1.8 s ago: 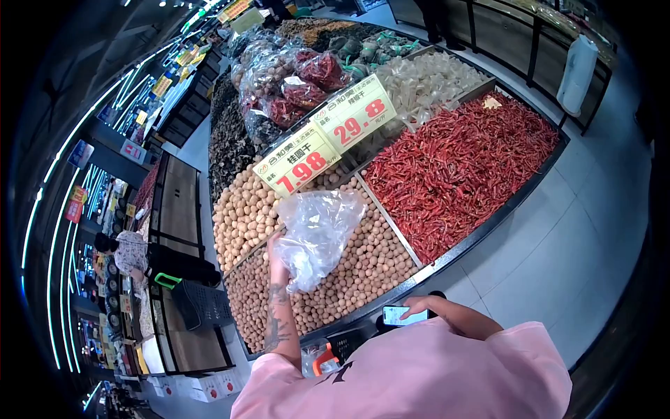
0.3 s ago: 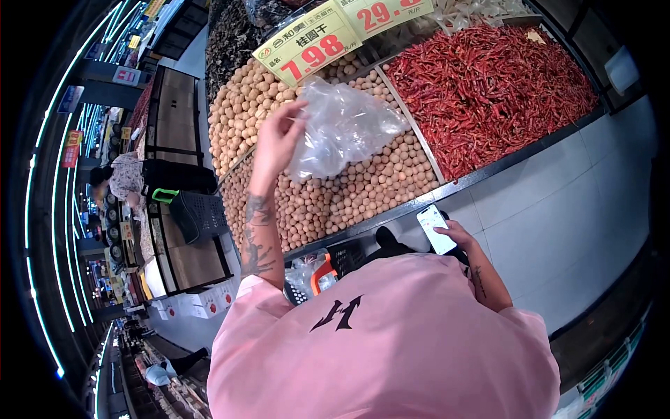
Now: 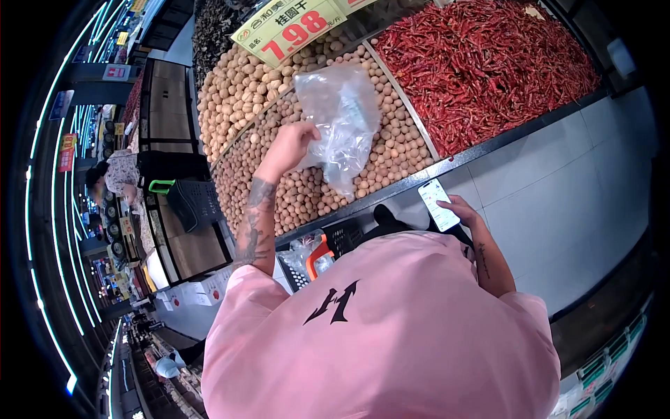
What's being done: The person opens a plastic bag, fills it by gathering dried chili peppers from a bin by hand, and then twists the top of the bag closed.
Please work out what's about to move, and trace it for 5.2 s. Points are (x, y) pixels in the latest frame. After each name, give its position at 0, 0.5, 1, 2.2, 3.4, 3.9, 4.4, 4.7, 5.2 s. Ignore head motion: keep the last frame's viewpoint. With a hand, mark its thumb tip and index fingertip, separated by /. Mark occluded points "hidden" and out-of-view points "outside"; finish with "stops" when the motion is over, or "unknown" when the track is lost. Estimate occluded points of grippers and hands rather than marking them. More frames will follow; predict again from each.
clear plastic bag: (340, 120) (334, 96) outside (327, 27) (383, 36) (386, 59) (386, 51) (397, 27) (406, 45)
smartphone: (439, 204) (461, 195) (469, 192) (522, 169) (521, 163) (520, 166) stops
left hand: (305, 140)/(314, 136) (411, 72)/(389, 52) outside/(165, 1) (365, 30)/(342, 37) (361, 37)/(349, 42) (376, 66)/(379, 59) (345, 37)/(348, 30) outside (381, 51)/(390, 44)
right hand: (437, 202)/(433, 203) (459, 191)/(454, 194) (467, 188)/(463, 189) (522, 150)/(511, 163) (529, 152)/(515, 157) (525, 167)/(515, 161) (524, 162)/(514, 162) (526, 160)/(515, 160) (517, 178)/(511, 165)

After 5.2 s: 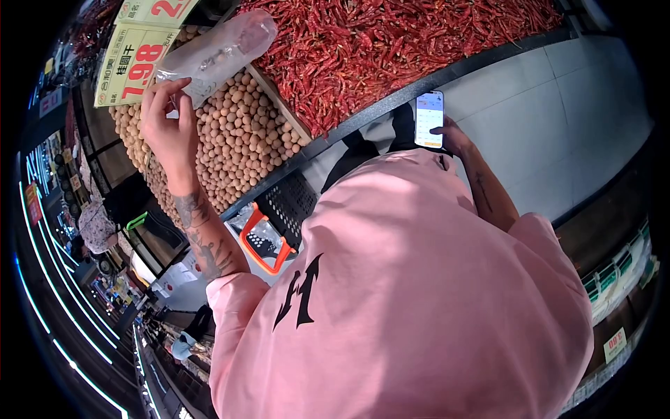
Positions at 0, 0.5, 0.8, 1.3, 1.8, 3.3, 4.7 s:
clear plastic bag: (218, 54) (204, 58) (146, 56) (218, 47) (201, 44) (201, 50) (217, 71)
smartphone: (429, 118) (429, 119) (430, 119) (431, 119) (432, 119) (444, 114) (458, 109)
handful of dried red chilies: hidden hidden hidden hidden hidden (232, 31) (249, 60)
left hand: (179, 95)/(185, 82) (158, 92)/(161, 81) unknown
right hand: (430, 133)/(425, 115) (427, 140)/(429, 111) (431, 143)/(430, 112) (431, 139)/(428, 112) (434, 136)/(426, 116) (443, 123)/(438, 113) (463, 120)/(452, 104)

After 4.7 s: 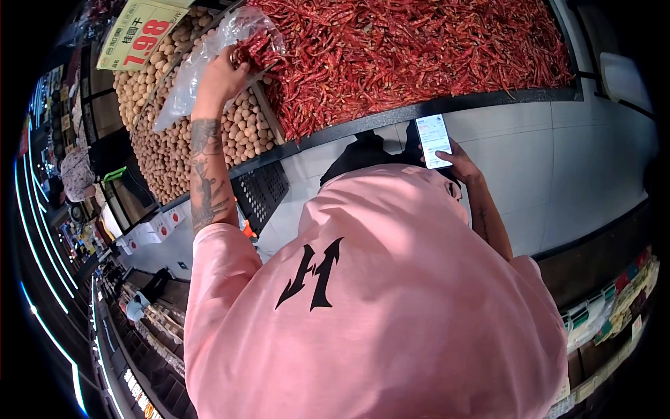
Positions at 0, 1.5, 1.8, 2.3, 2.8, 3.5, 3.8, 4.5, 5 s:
clear plastic bag: (215, 58) (217, 57) (174, 54) (184, 62) (188, 55) (190, 53) (192, 52) (191, 53) (195, 28)
smartphone: (434, 141) (464, 138) (464, 139) (463, 137) (470, 136) (465, 133) stops
handful of dried red chilies: (245, 54) hidden hidden hidden hidden hidden hidden (224, 47) (227, 15)
left hand: (250, 63)/(234, 48) (264, 31)/(246, 26) (235, 21)/(184, 7) (260, 70)/(246, 59) (241, 56)/(228, 51) (220, 53)/(211, 54) (216, 48)/(205, 47) (156, 33)/(157, 35) (145, 40)/(149, 33)
right hand: (435, 154)/(431, 135) (459, 135)/(455, 127) (460, 137)/(454, 129) (460, 133)/(455, 128) (471, 132)/(462, 126) (477, 128)/(457, 120) (476, 128)/(457, 122) (473, 131)/(458, 121) (470, 126)/(459, 120)

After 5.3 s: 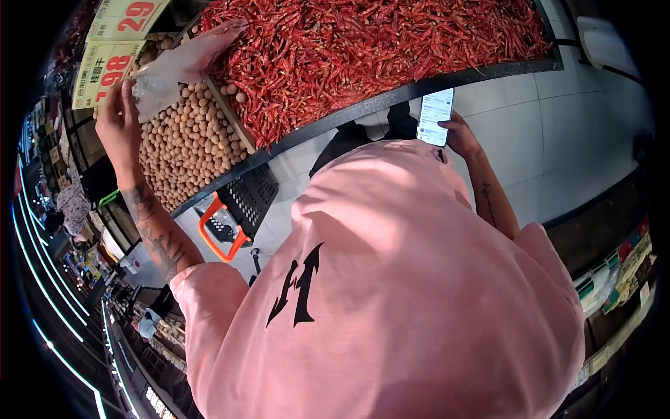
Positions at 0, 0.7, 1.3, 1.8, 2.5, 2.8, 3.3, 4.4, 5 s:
clear plastic bag: (180, 69) (165, 77) (174, 85) (174, 81) (184, 79) (157, 92) (184, 82) (189, 66) (195, 56)
handful of dried red chilies: (209, 52) (200, 54) (222, 59) (215, 72) (215, 69) (184, 77) (209, 105) hidden hidden
left hand: (127, 83)/(128, 82) (101, 101)/(104, 99) (201, 131)/(195, 129) (208, 104)/(193, 90) (172, 84)/(168, 70) (103, 82)/(104, 80) (165, 89)/(151, 90) (226, 39)/(228, 24) (235, 22)/(226, 9)
right hand: (440, 121)/(432, 108) (434, 141)/(434, 111) (439, 106)/(433, 99) (443, 102)/(434, 99) (442, 108)/(435, 99) (442, 106)/(434, 99) (443, 101)/(430, 99) (436, 89)/(427, 95) (446, 87)/(427, 90)

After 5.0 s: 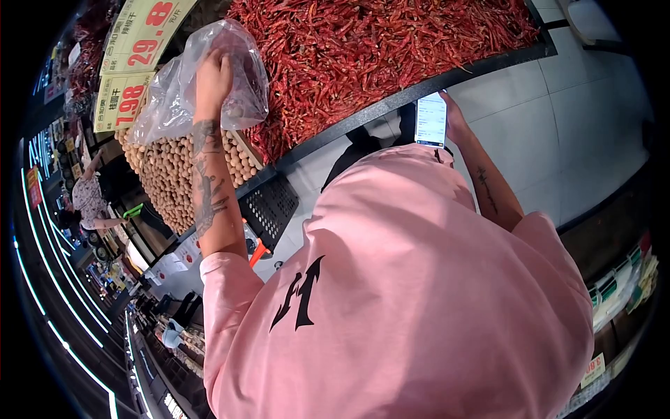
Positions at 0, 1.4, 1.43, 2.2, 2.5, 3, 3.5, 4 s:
handful of dried red chilies: hidden (240, 33) (233, 44) (192, 87) (192, 80) hidden hidden hidden
left hand: (229, 53)/(221, 41) (254, 30)/(242, 36) (245, 40)/(234, 47) (202, 81)/(185, 81) (214, 60)/(200, 63) (235, 62)/(218, 51) (233, 76)/(219, 69) (236, 79)/(222, 71)
right hand: (438, 91)/(421, 96) (443, 90)/(423, 96) (443, 91)/(424, 96) (443, 89)/(423, 96) (442, 89)/(423, 97) (445, 91)/(424, 98) (447, 99)/(417, 105) (448, 100)/(417, 106)

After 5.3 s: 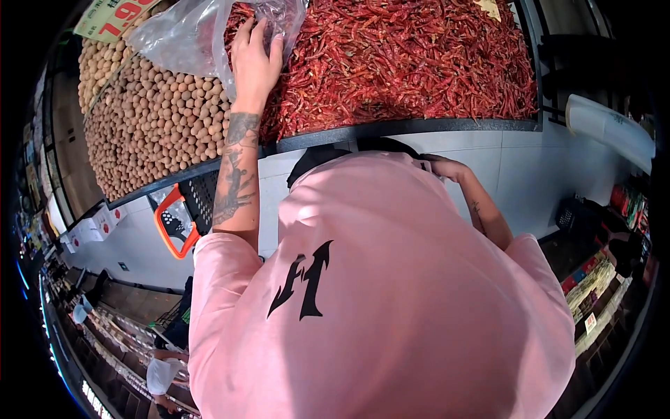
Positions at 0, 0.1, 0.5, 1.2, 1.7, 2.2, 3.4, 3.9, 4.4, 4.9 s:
clear plastic bag: (215, 31) (208, 42) (208, 42) (208, 42) (208, 42) (208, 42) (185, 30) (188, 35) (193, 36) (143, 55)
handful of dried red chilies: hidden hidden (358, 36) (221, 27) hidden hidden hidden hidden hidden hidden
handful of dried red chilies: hidden hidden hidden hidden (342, 37) (233, 18) hidden hidden hidden hidden
handful of dried red chilies: hidden hidden hidden hidden hidden hidden (449, 57) (408, 25) outside (245, 39)
left hand: (278, 36)/(264, 20) (287, 35)/(278, 20) (373, 54)/(369, 38) (260, 13)/(245, 6) (359, 50)/(355, 37) (255, 4)/(243, 3) (255, 15)/(244, 7) (234, 13)/outside (185, 45)/(181, 37) (183, 52)/(180, 38)
right hand: (422, 168)/(416, 164) (423, 166)/(415, 161) (414, 148)/(416, 138) (411, 137)/(416, 132) (407, 137)/(411, 133) (408, 136)/(410, 134) (432, 61)/(444, 51) (398, 37)/(409, 15) outside (202, 40)/(207, 29)

